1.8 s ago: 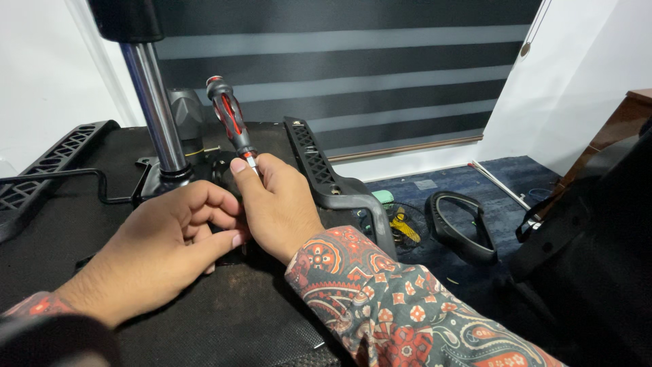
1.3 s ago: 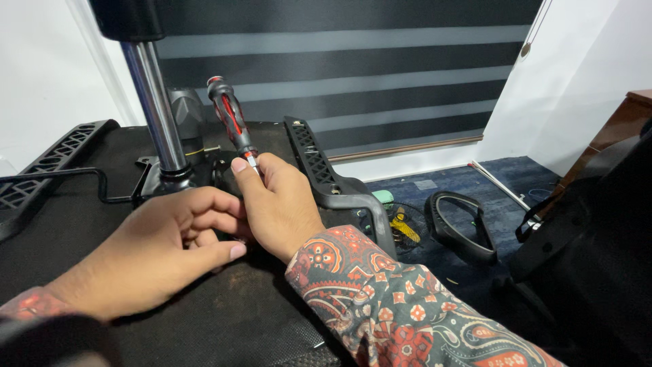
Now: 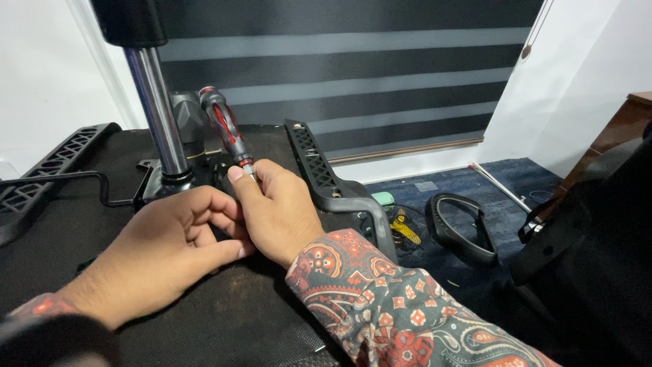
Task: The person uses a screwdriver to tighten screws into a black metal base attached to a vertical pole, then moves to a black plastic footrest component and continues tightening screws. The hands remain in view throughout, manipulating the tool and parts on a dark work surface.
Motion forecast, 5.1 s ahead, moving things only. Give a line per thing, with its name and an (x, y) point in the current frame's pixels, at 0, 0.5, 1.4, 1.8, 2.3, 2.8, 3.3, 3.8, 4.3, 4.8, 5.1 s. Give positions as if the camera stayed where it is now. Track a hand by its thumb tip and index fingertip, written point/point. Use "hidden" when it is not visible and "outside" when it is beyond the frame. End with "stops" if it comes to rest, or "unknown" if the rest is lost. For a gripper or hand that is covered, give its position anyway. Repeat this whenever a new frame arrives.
left hand: (239, 253)/(235, 226) (240, 254)/(235, 232) (247, 251)/(230, 243) (244, 257)/(240, 244) (246, 261)/(241, 251) (248, 260)/(247, 250) (249, 254)/(246, 241) (252, 260)/(241, 237) (249, 258)/(247, 243) (251, 263)/(247, 247) (247, 259)/(244, 248)

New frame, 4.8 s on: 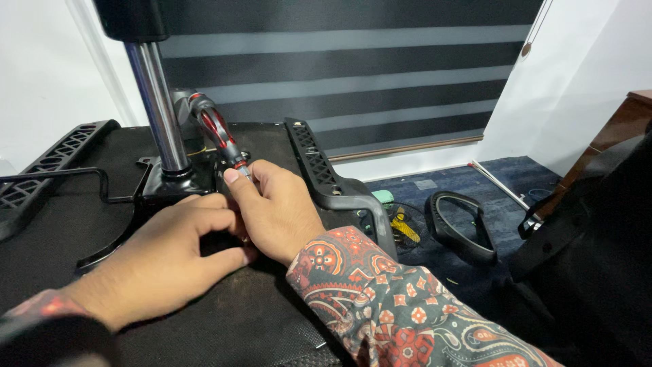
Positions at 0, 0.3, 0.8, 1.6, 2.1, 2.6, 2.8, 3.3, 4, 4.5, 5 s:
red and black screwdriver: (229, 149) (229, 150) (227, 149) (242, 135) (240, 139) (261, 120) (243, 123) (246, 125) (247, 129) (234, 138) (221, 155)
long silver screw: hidden hidden hidden (195, 202) (199, 211) (203, 210) (206, 211) (211, 212) (216, 216) (219, 220) (229, 224)
left hand: (251, 260)/(246, 244) (246, 256)/(243, 244) (248, 250)/(236, 239) (202, 213)/(179, 219) (183, 203)/(173, 204) (191, 218)/(178, 208) (199, 217)/(188, 207) (201, 217)/(194, 210) (208, 225)/(198, 219) (228, 229)/(208, 217) (230, 239)/(221, 222)
right hand: (232, 175)/(239, 198) (229, 173)/(238, 196) (229, 172)/(236, 194) (241, 158)/(251, 189) (241, 163)/(250, 190) (247, 151)/(245, 155) (234, 160)/(234, 161) (248, 157)/(242, 163) (250, 157)/(246, 167) (242, 165)/(241, 177) (235, 180)/(239, 191)

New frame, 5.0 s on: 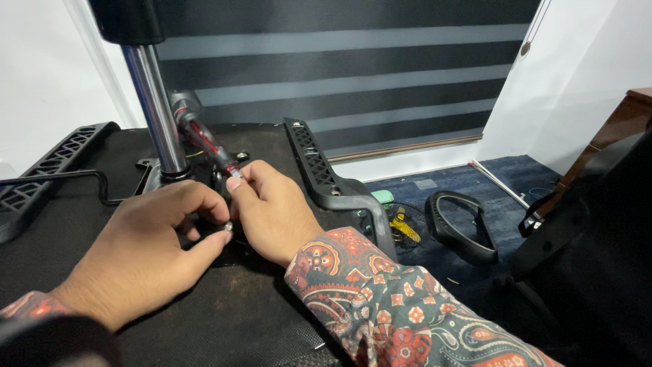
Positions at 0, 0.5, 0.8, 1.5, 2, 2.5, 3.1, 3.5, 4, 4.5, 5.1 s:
red and black screwdriver: (219, 156) (228, 155) (249, 153) (269, 116) (205, 142) (179, 142) outside (20, 159) (41, 165) (38, 171) (58, 174)
long silver screw: (228, 225) (235, 219) (238, 216) (239, 208) hidden hidden (223, 208) stops
left hand: (229, 239)/(219, 223) (226, 222)/(222, 215) (212, 220)/(202, 216) (209, 222)/(203, 218) (217, 225)/(218, 202) (185, 241)/(175, 218) (72, 235)/(98, 229) (66, 231)/(92, 234) (67, 249)/(90, 229) (58, 247)/(90, 220) (65, 258)/(72, 252)
right hand: (233, 181)/(238, 192) (239, 175)/(237, 191) (253, 169)/(252, 187) (259, 152)/(256, 152) (201, 184)/(211, 182) (195, 170)/(193, 174) (6, 166)/(8, 163) (16, 192)/(7, 191) (27, 199)/(26, 195) (21, 213)/(21, 203) (31, 214)/(25, 209)

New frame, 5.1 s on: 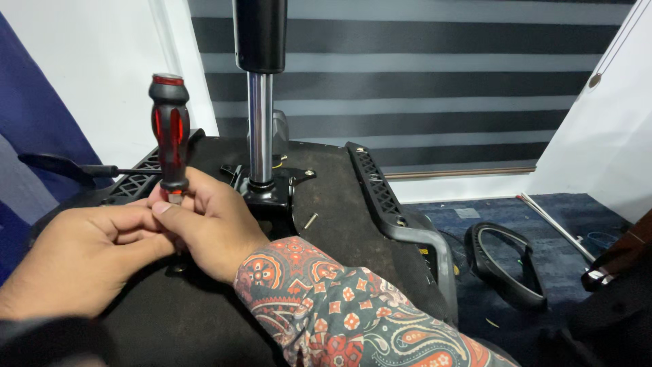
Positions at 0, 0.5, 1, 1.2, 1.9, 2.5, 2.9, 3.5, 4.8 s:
red and black screwdriver: (174, 173) (173, 182) (170, 186) (170, 186) (165, 189) (163, 143) (136, 134) (110, 148) (171, 183)
left hand: (165, 246)/(169, 241) (170, 250)/(176, 242) (167, 253)/(173, 248) (165, 253)/(172, 245) (168, 250)/(181, 235) (175, 257)/(180, 240) (174, 259)/(174, 247) (178, 262)/(179, 249) (182, 250)/(200, 235)
right hand: (159, 207)/(154, 202) (158, 208)/(153, 207) (156, 215)/(149, 210) (157, 217)/(153, 210) (155, 219)/(150, 212) (114, 113)/(149, 85) (89, 94)/(114, 91) (99, 75)/(86, 134) (129, 172)/(145, 173)

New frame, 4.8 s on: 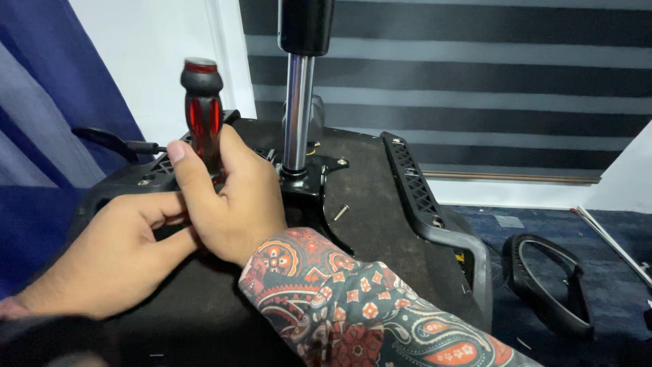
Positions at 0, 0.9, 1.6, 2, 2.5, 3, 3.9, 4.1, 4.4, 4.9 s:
red and black screwdriver: (209, 163) (183, 168) (199, 172) (206, 167) (199, 162) (196, 160) (198, 158) (202, 158) (193, 160) (190, 157)
left hand: (214, 230)/(232, 218) (205, 234)/(212, 220) (204, 235)/(204, 224) (211, 227)/(217, 220) (205, 221)/(219, 201) (199, 224)/(202, 202) (212, 225)/(221, 212) (207, 223)/(200, 218) (214, 227)/(207, 215) (202, 231)/(194, 220)
right hand: (171, 149)/(185, 151) (174, 192)/(180, 184) (182, 195)/(185, 187) (184, 184)/(185, 195) (187, 185)/(182, 191) (192, 191)/(183, 188) (197, 192)/(215, 198) (203, 194)/(216, 199) (196, 199)/(212, 199) (206, 198)/(209, 187)

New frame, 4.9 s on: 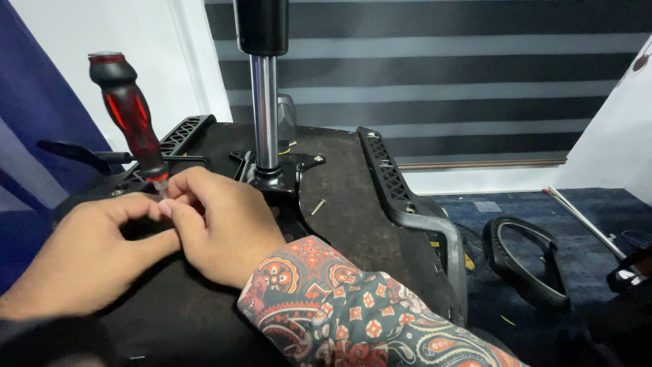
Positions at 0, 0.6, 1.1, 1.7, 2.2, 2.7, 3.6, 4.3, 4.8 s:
red and black screwdriver: (152, 164) (142, 169) (149, 172) (155, 169) (150, 170) (144, 171) (137, 173) (143, 171) (159, 166)
silver screw: hidden (179, 257) (177, 255) (180, 253) (179, 248) (179, 243) hidden (180, 242) (180, 240)
left hand: (173, 238)/(165, 228) (166, 204)/(160, 188) (172, 208)/(173, 199) (174, 215)/(173, 214) (175, 212)/(181, 212) (175, 211)/(173, 210) (169, 204)/(174, 207) (171, 207)/(177, 209) (178, 212)/(178, 213)
right hand: (169, 204)/(172, 193) (163, 221)/(173, 210) (167, 236)/(178, 222) (174, 235)/(189, 227) (170, 252)/(175, 218) (177, 251)/(162, 193) (175, 255)/(190, 228) (174, 250)/(178, 224) (174, 243)/(168, 200)

